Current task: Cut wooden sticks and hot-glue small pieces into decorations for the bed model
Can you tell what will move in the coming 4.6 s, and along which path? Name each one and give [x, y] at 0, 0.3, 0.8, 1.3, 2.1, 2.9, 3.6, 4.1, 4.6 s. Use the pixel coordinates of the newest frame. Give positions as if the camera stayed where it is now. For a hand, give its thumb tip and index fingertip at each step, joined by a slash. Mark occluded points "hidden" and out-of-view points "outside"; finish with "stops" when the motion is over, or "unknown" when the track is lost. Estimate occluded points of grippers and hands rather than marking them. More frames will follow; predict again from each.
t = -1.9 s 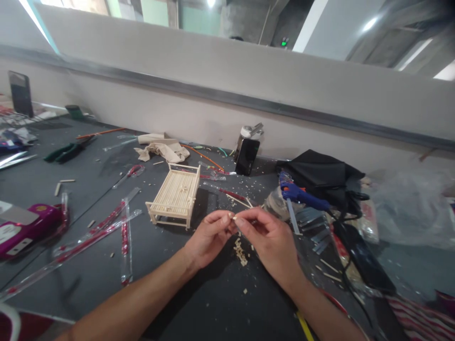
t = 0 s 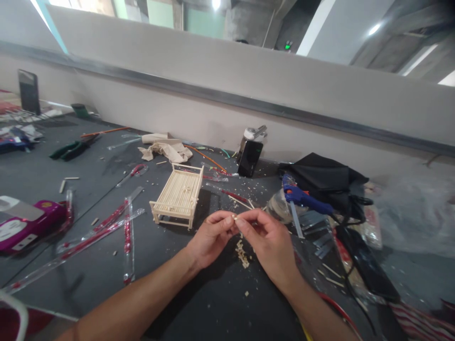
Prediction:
small wooden decoration of glued stick bits: [234, 217] [234, 217] [234, 217] [234, 217] [242, 219] [243, 227] stops
left hand: [233, 220]/[233, 218] [233, 220]/[233, 218] [233, 220]/[233, 218] [232, 219]/[233, 217] [234, 221]/[237, 213] [246, 233]/[244, 229] stops
right hand: [238, 219]/[237, 223] [237, 219]/[237, 223] [237, 219]/[237, 223] [240, 221]/[239, 220] [249, 222]/[246, 225] [248, 227]/[246, 232] [250, 228]/[247, 234] stops

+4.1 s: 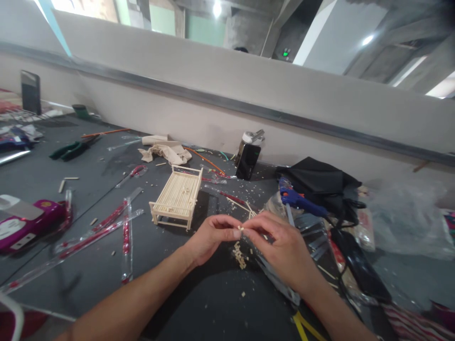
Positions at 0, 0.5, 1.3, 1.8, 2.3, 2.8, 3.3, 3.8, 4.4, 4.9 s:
small wooden decoration of glued stick bits: [240, 228] [240, 228] [231, 216] [228, 212] [228, 213] [227, 212] [235, 219] [239, 224] stops
left hand: [243, 235]/[242, 227] [243, 235]/[241, 231] [231, 223]/[230, 222] [229, 218]/[228, 217] [229, 218]/[227, 217] [227, 217]/[227, 216] [235, 225]/[233, 221] [241, 230]/[237, 227] [242, 231]/[238, 228] [243, 234]/[241, 227]
right hand: [247, 228]/[244, 233] [247, 229]/[244, 236] [256, 246]/[251, 246] [255, 247]/[253, 252] [238, 243]/[234, 247] [242, 245]/[240, 248] [246, 224]/[241, 222] [244, 224]/[240, 225] [245, 226]/[241, 229] [247, 227]/[243, 230]

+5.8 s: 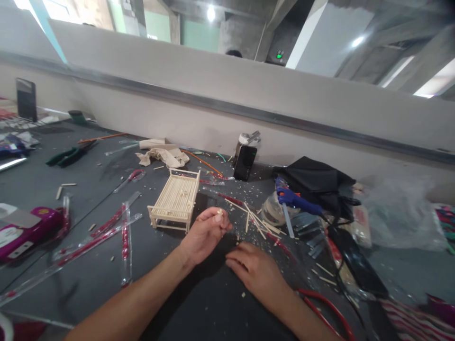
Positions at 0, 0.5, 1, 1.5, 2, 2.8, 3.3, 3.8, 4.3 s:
blue hot glue gun: [291, 197] [291, 197] [327, 205] [282, 247] [278, 243] [277, 242] [277, 242] [277, 243] [381, 222]
right hand: [230, 258]/[225, 261] [302, 212]/[304, 186] [304, 218]/[293, 214] [272, 263]/[261, 259] [269, 259]/[260, 263] [268, 257]/[260, 260] [267, 257]/[261, 259] [268, 258]/[260, 260] [326, 224]/[325, 216]

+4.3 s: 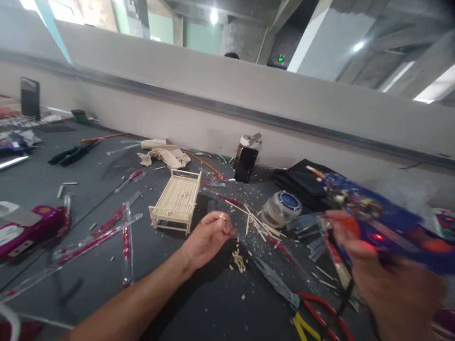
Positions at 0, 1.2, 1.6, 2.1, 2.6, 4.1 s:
blue hot glue gun: [380, 225] [290, 200] stops
small wooden decoration of glued stick bits: [223, 216] [222, 216] [221, 216] [227, 223] [231, 226] [234, 229]
left hand: [223, 222]/[224, 220] [225, 222]/[224, 221] [224, 221]/[223, 223] [229, 230]/[227, 227] [233, 234]/[230, 229] [236, 235]/[232, 230]
right hand: [326, 227]/[324, 219] [247, 247]/[239, 247] [240, 244]/[236, 249] [243, 231]/[237, 233] [240, 230]/[237, 232] [240, 232]/[241, 235]

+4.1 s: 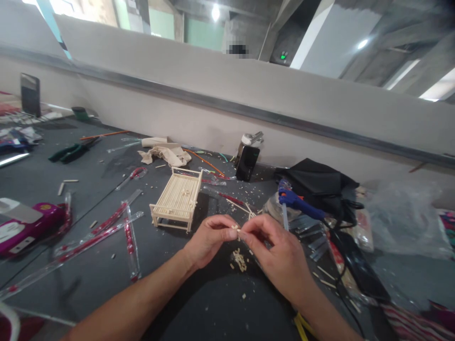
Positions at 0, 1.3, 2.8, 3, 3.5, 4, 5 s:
left hand: [238, 234]/[235, 229] [243, 239]/[243, 233] [238, 231]/[237, 228] [239, 233]/[238, 229] stops
right hand: [242, 231]/[244, 234] [247, 234]/[241, 237] [249, 238]/[243, 234] [246, 234]/[243, 230] stops

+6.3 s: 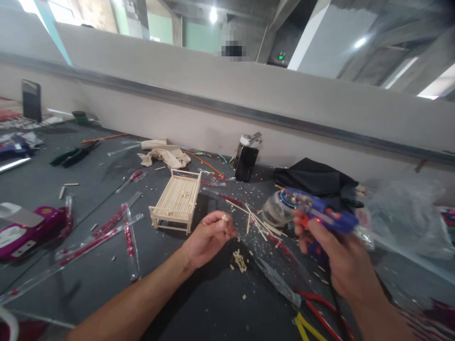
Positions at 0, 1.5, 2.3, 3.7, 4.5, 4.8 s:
blue hot glue gun: hidden [284, 257] [296, 261] [295, 201] stops
small wooden decoration of glued stick bits: [225, 218] [227, 220] [226, 218] [228, 217] [231, 222] [234, 227]
left hand: [227, 223]/[227, 224] [227, 226]/[228, 224] [227, 224]/[228, 225] [229, 223]/[228, 223] [231, 228]/[231, 226] [233, 233]/[233, 229]

